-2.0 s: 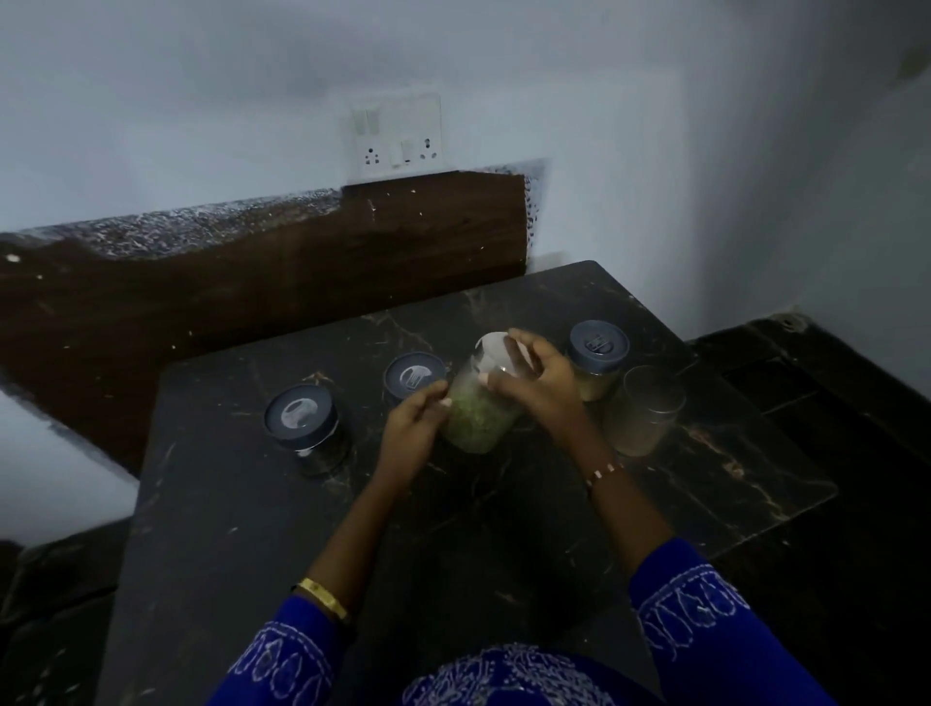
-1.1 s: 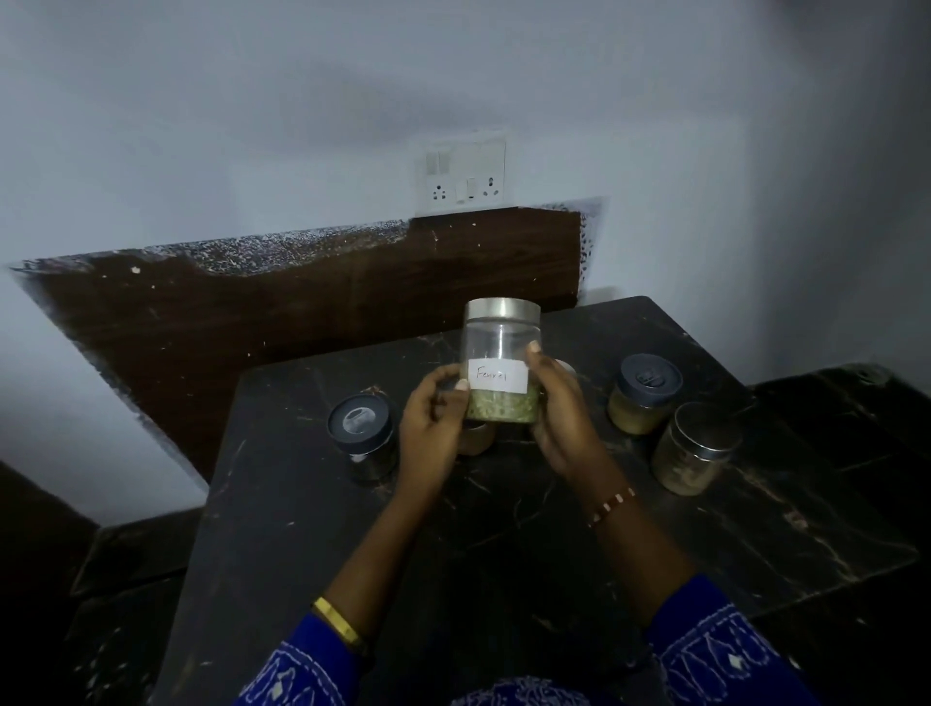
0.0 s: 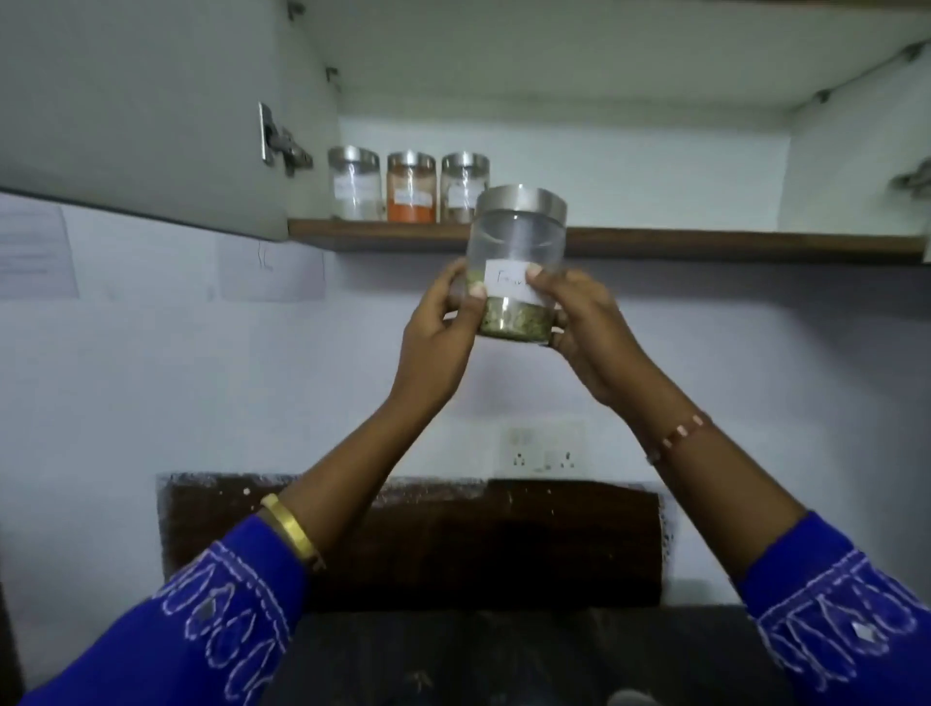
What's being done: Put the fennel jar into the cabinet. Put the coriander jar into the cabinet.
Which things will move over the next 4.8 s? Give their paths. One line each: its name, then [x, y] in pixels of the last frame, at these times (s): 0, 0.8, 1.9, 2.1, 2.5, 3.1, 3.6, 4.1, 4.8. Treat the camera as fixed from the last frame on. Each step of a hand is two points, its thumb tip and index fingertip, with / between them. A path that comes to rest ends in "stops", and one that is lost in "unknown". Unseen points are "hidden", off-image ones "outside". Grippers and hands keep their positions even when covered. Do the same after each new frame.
steel-lidded fennel jar: [516, 263] [519, 177] [519, 193] stops
left hand: [482, 280]/[479, 256] [512, 179]/[504, 162] unknown
right hand: [528, 272]/[517, 270] [525, 173]/[531, 168] [538, 213]/[545, 203] [539, 212]/[549, 207] [557, 210]/[557, 194] [667, 452]/[665, 430] outside outside outside/[718, 705]

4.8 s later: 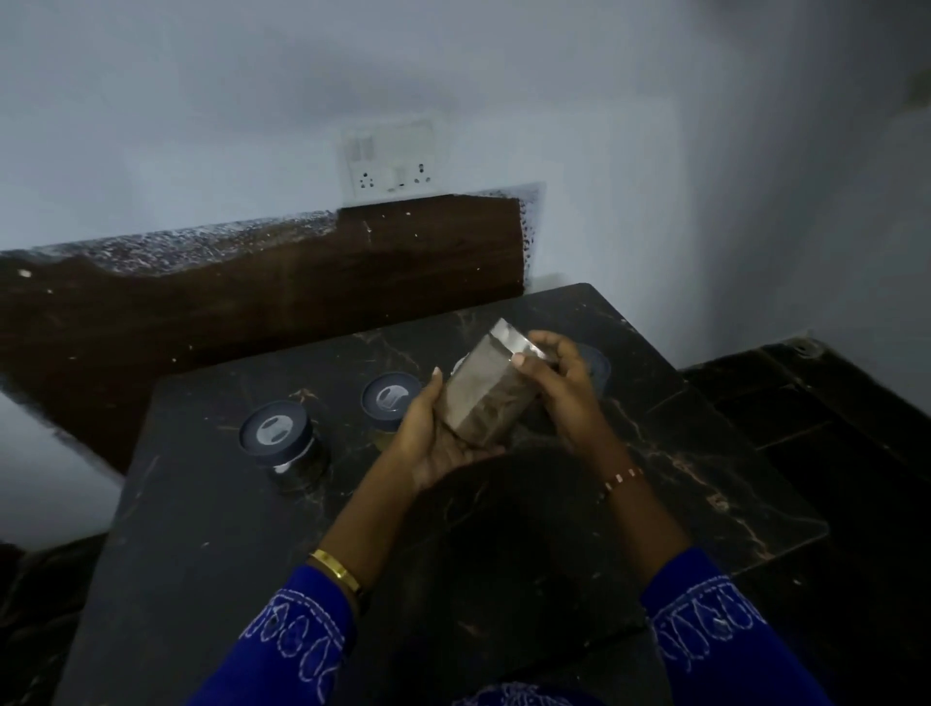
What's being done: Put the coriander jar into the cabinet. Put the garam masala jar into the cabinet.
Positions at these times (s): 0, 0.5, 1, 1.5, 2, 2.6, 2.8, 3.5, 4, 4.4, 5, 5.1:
steel-lidded cinnamon jar: [492, 384] [429, 347] [429, 310] [501, 195] outside outside outside outside outside stops
grey-lidded coriander powder jar: [594, 373] [594, 373] [594, 373] [594, 373] [594, 373] [594, 373] [594, 373] [594, 373] [594, 373] [594, 373] [575, 378] [573, 379]
left hand: [443, 372]/[482, 385] [396, 354]/[397, 338] [398, 333]/[417, 317] [457, 228]/[469, 207] outside outside outside outside outside [484, 129]/[490, 96] [536, 367]/[535, 351] [536, 376]/[535, 360]
right hand: [511, 358]/[525, 338] [462, 334]/[472, 319] [468, 292]/[457, 292] [520, 199]/[511, 178] outside outside outside outside outside [551, 151]/[559, 106] [563, 395]/[596, 343] [560, 400]/[596, 344]

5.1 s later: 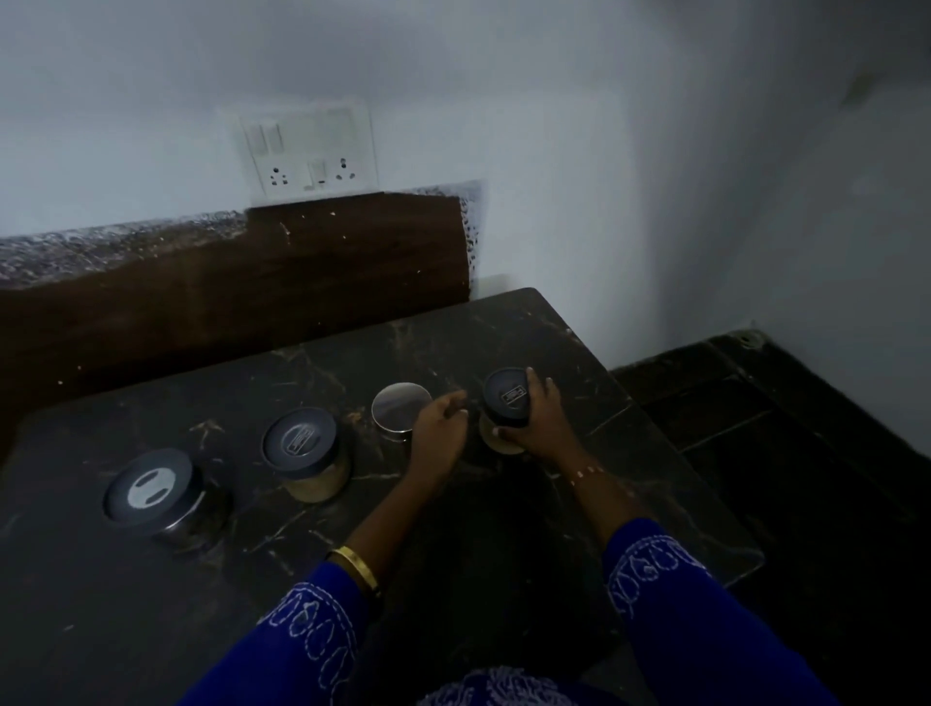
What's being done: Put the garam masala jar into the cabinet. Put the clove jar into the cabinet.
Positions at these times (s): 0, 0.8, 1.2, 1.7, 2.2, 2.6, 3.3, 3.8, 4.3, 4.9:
grey-lidded coriander powder jar: [506, 409] [484, 350] [469, 353] [472, 339] [450, 250] outside outside outside outside outside
left hand: [461, 413]/[463, 391] [419, 336]/[463, 348] [456, 364]/[437, 349] [437, 348]/[430, 325] [412, 269]/[403, 238] outside unknown
right hand: [492, 433]/[533, 367] [513, 330]/[507, 316] [503, 338]/[497, 332] [501, 322]/[478, 323] [463, 250]/[450, 236] outside outside outside outside outside

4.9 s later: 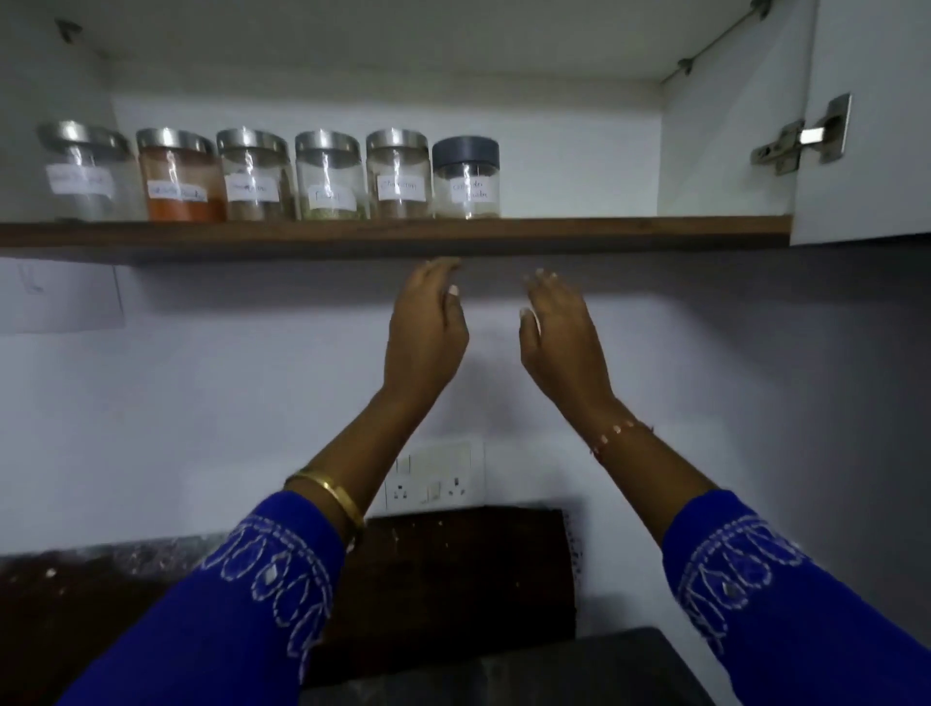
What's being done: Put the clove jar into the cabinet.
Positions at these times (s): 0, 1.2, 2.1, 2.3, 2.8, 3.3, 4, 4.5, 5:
steel-lidded clove jar: hidden outside outside outside outside outside [502, 351] [523, 111] [548, 153]
left hand: [450, 285]/[453, 259] outside outside outside outside outside [459, 345]/[455, 323] [487, 117]/[472, 109] [532, 177]/[517, 142]
right hand: [527, 314]/[529, 284] outside outside outside outside outside [518, 336]/[531, 316] [528, 101]/[551, 91] [545, 149]/[566, 136]

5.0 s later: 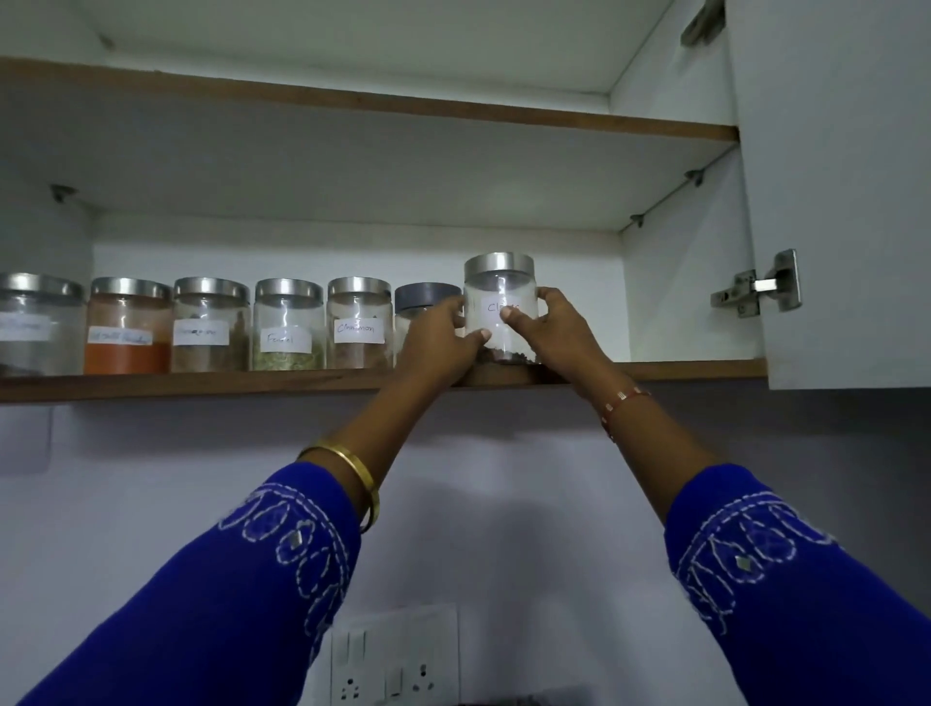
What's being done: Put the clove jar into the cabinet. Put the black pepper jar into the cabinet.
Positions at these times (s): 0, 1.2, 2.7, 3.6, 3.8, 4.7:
left hand: [489, 329]/[474, 294] [461, 397]/[473, 363] outside outside outside outside
right hand: [500, 302]/[524, 289] [512, 410]/[511, 368] outside outside outside outside

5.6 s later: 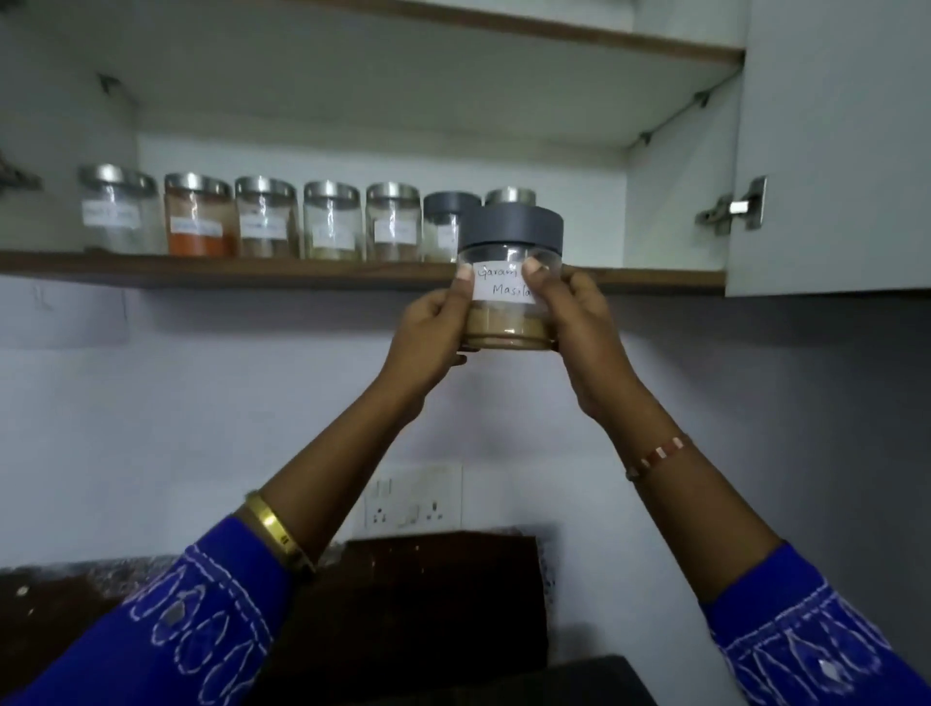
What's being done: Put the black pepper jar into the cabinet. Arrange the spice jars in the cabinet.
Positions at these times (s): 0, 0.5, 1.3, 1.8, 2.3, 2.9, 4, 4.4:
grey-lidded garam masala jar: [509, 277] [591, 208] [582, 237] [587, 239] [594, 248] hidden hidden hidden
left hand: [466, 266]/[494, 295] [563, 200]/[562, 227] [552, 262]/[555, 237] [551, 251]/[559, 234] [488, 372]/[495, 347] outside/[162, 668] outside outside
right hand: [525, 268]/[527, 264] [601, 195]/[601, 194] [597, 252]/[601, 238] [603, 255]/[598, 237] [538, 406]/[547, 369] outside/[255, 671] outside outside

